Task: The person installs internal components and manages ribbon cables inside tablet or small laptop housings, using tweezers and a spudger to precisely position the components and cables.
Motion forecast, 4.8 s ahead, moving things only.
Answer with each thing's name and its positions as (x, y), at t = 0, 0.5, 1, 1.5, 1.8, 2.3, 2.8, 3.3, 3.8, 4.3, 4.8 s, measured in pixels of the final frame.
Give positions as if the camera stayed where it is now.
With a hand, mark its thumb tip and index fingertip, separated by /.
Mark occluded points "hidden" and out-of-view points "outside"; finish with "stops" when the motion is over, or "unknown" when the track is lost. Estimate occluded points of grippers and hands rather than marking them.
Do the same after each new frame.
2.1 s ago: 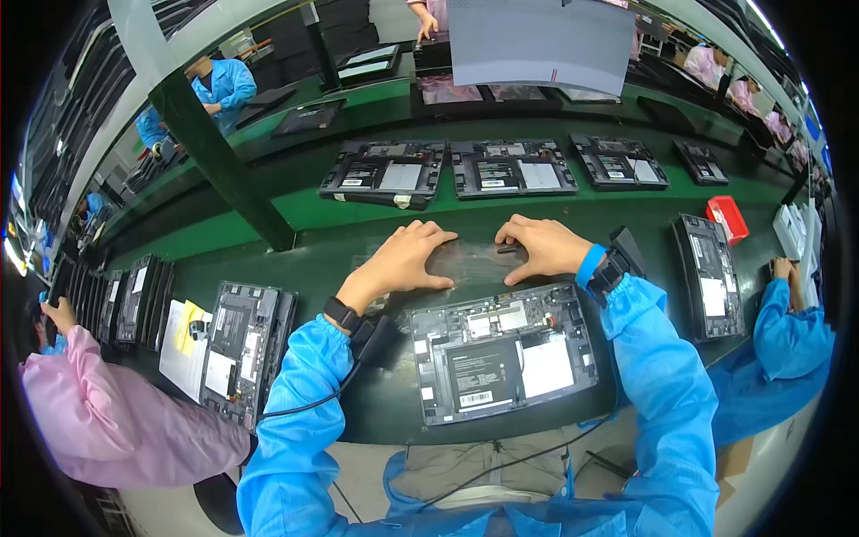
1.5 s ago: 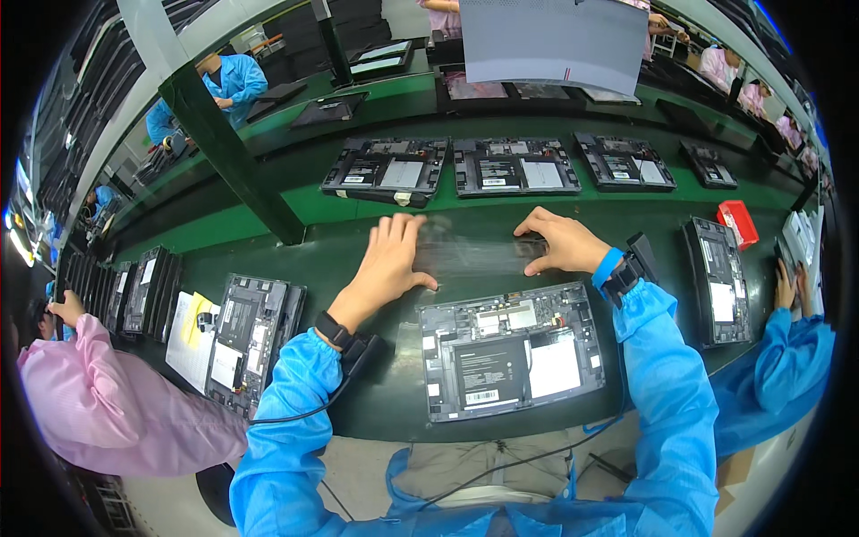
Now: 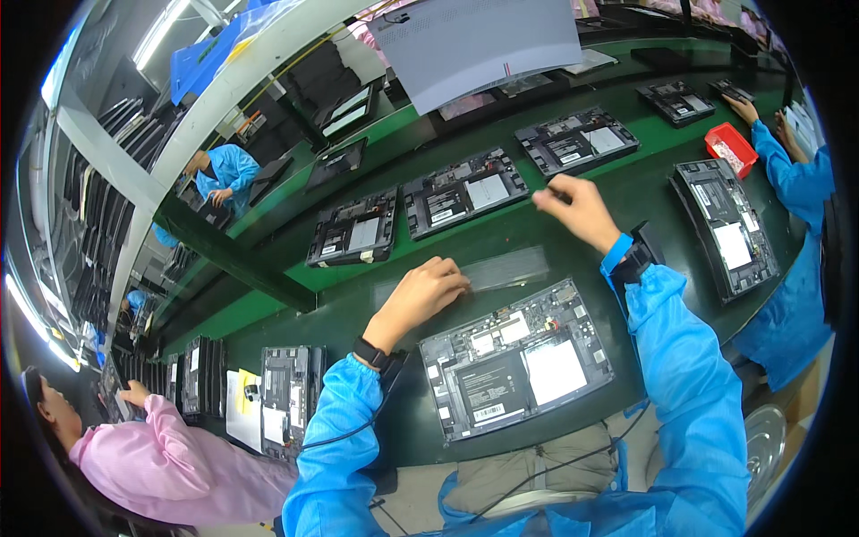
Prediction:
black tweezers: (558, 196) (511, 263) (561, 210) (561, 210) (550, 225) (521, 242) (576, 232) (582, 234) (644, 213) (576, 397) (633, 363)
clear plastic film strip: (490, 273) (471, 282) (486, 270) (460, 279) (462, 279) (459, 271) (460, 261) stops
yellow tape strip: hidden hidden hidden hidden hidden hidden (247, 39) (252, 45) (136, 52) (451, 533) (455, 385)
open laptop housing: (576, 142) (576, 142) (576, 142) (576, 142) (576, 142) (576, 142) (576, 142) (576, 142) (576, 142) (576, 142) (514, 168)
left hand: (457, 293)/(464, 285) (432, 313)/(435, 275) (442, 283)/(433, 238) (354, 294)/(364, 298) (385, 314)/(365, 277) (396, 308)/(394, 280) (291, 122)/(283, 117) (230, 61)/(224, 54) unknown
right hand: (537, 197)/(545, 200) (514, 285)/(508, 259) (551, 220)/(562, 224) (550, 228)/(558, 235) (537, 240)/(535, 218) (532, 258)/(524, 234) (563, 239)/(559, 230) (570, 241)/(569, 233) (623, 206)/(621, 205) (574, 411)/(556, 401) (551, 164)/(572, 164)

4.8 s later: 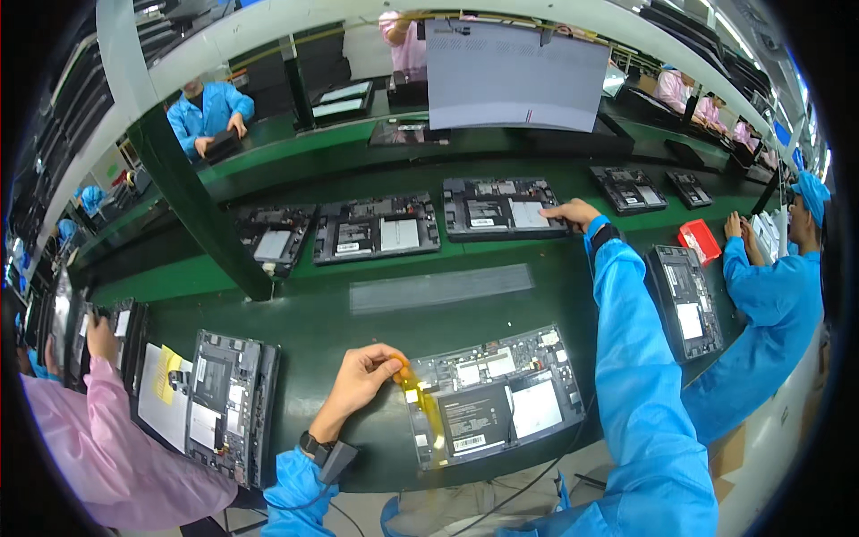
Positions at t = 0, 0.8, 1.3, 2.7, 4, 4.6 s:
black tweezers: (605, 406) (644, 377) (565, 339) (581, 421) (574, 231) (522, 259)
yellow tape strip: (423, 409) (479, 418) (487, 422) (472, 440) (492, 448) (492, 448)
open laptop housing: (494, 396) (494, 396) (475, 355) (478, 342) stops
open laptop housing: (503, 208) (612, 307) stops
left hand: (401, 361)/(407, 361) (373, 381)/(379, 387) (399, 386)/(403, 393) (506, 474)/(513, 438) (527, 417)/(520, 405) (512, 338)/(505, 304)
right hand: (540, 214)/(556, 220) (639, 376)/(637, 371) (547, 351)/(560, 341) (555, 427)/(557, 420) (563, 247)/(555, 242) (518, 266)/(522, 228)

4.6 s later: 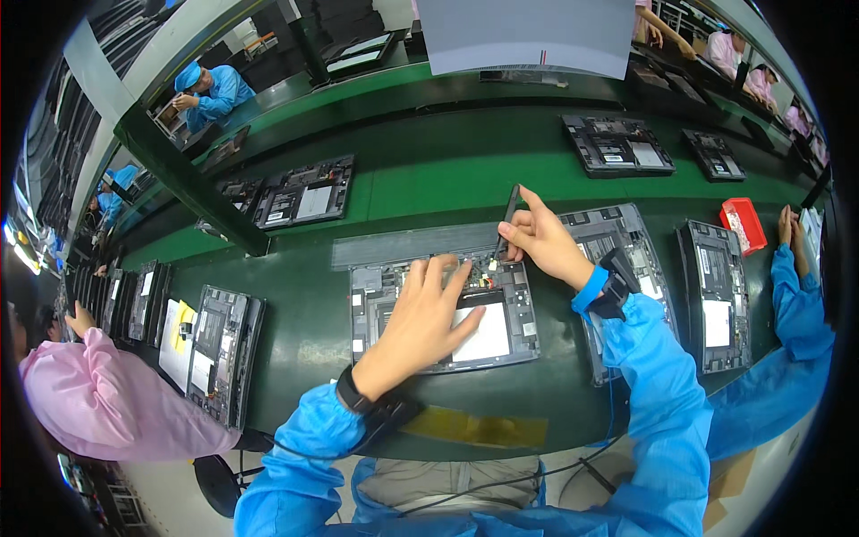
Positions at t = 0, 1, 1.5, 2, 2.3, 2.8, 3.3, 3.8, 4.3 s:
black tweezers: (509, 219) (485, 219) (484, 228) (555, 197) (529, 309) (504, 347) (454, 343) (462, 339) (458, 336)
open laptop housing: (443, 313) (443, 313) (443, 313) (443, 313) (432, 314) (417, 344) stops
left hand: (475, 315)/(470, 274) (478, 325)/(497, 290) (471, 338)/(487, 298) (469, 287)/(465, 269) (365, 331)/(344, 294) (421, 379)/(427, 357) (428, 379)/(427, 356) (425, 378)/(432, 354) (421, 377)/(431, 355)
right hand: (499, 228)/(514, 182) (483, 240)/(485, 202) (474, 250)/(484, 217) (529, 216)/(539, 202) (531, 309)/(529, 304) (507, 353)/(517, 337) (451, 359)/(442, 327) (470, 350)/(475, 330) (466, 349)/(469, 332)

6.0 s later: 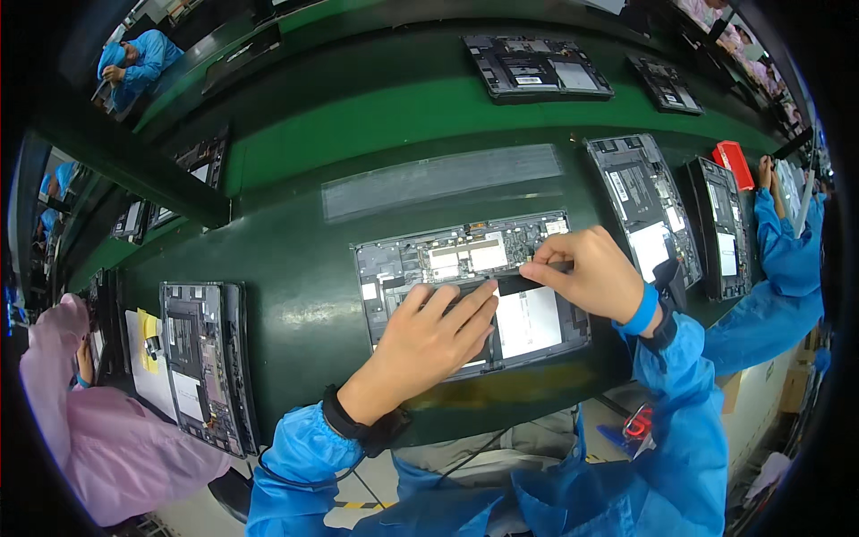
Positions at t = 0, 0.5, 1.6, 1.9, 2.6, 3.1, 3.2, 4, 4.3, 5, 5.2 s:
black tweezers: (548, 264) (545, 256) (498, 229) (524, 312) (545, 416) (594, 379) (578, 366) (605, 325) (554, 304) (594, 302) (576, 314)
left hand: (475, 330)/(489, 302) (478, 327)/(489, 302) (477, 326)/(488, 300) (477, 324)/(491, 296) (517, 443)/(530, 421) (529, 419)/(526, 391) (534, 425)/(524, 381) (473, 382)/(491, 345) (476, 383)/(475, 339) (411, 332)/(387, 296) (384, 359)/(362, 333)
right hand: (527, 267)/(541, 263) (513, 264)/(530, 264) (494, 265)/(501, 231) (516, 289)/(496, 274) (547, 425)/(550, 408) (558, 390)/(561, 376) (557, 370)/(559, 359) (576, 340)/(576, 315) (538, 319)/(536, 303) (568, 305)/(566, 299) (559, 316)/(556, 309)

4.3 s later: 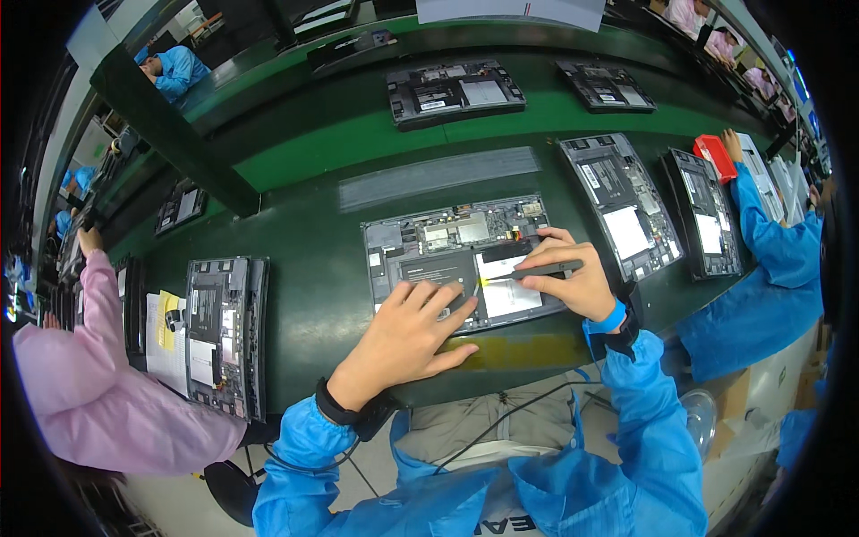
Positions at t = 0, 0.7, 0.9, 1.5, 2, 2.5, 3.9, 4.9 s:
black tweezers: (537, 271) (574, 269) (558, 281) (527, 141) (503, 73) hidden (552, 236) hidden
open laptop housing: (463, 264) (463, 264) (458, 265) (366, 183) (342, 96) (413, 90) (383, 95) (383, 95)
open laptop housing: (455, 93) (455, 93) (455, 93) (442, 82) (453, 82) (667, 192) (479, 234) (492, 237)
open laptop housing: (605, 86) (605, 86) (605, 86) (605, 86) (605, 86) (605, 86) (605, 86) (581, 74)
left hand: (470, 344)/(468, 302) (412, 293)/(394, 262) (389, 323)/(371, 303) (265, 237)/(272, 224) (266, 138)/(279, 130) (351, 100)/(338, 92) (398, 290)/(366, 262) (399, 273)/(383, 237)
right hand: (524, 286)/(521, 271) (550, 273)/(549, 269) (543, 282)/(540, 278) (506, 82)/(514, 91) (480, 80)/(489, 89) (665, 278)/(665, 276) (542, 235)/(540, 228) (631, 101)/(629, 89)

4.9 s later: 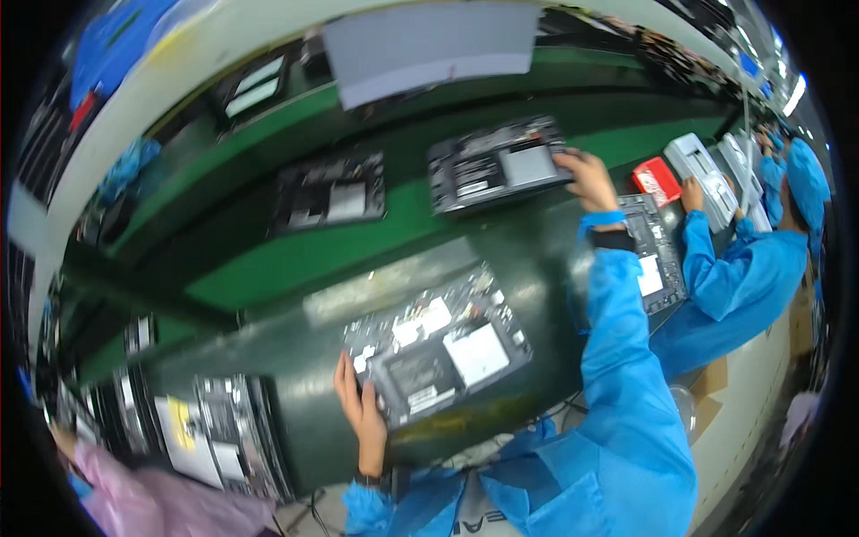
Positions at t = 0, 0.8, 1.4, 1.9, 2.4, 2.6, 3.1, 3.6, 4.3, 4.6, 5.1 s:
black tweezers: hidden hidden hidden (552, 323) (542, 336) (573, 354) (576, 330) (601, 329) (479, 338) (476, 340) (474, 344)
open laptop housing: (436, 344) (423, 364) (387, 355) hidden hidden hidden hidden hidden hidden hidden hidden
open laptop housing: (499, 165) (566, 370) (507, 371) (441, 361) (443, 372) stops
left hand: (368, 384)/(348, 355) (440, 390)/(433, 385) (426, 339)/(420, 321) (327, 392)/(316, 369) (378, 438)/(358, 420) (430, 461)/(433, 446) (431, 470)/(406, 449) (426, 428)/(403, 403) (457, 390)/(454, 368) stops
right hand: (554, 167)/(551, 151) (638, 337)/(631, 324) (588, 327)/(578, 311) (529, 329)/(529, 307) (527, 339)/(521, 333) (550, 348)/(545, 343) (556, 327)/(547, 318) (620, 303)/(591, 296) (499, 339)/(496, 330) (482, 346)/(486, 331) (477, 350)/(482, 339)

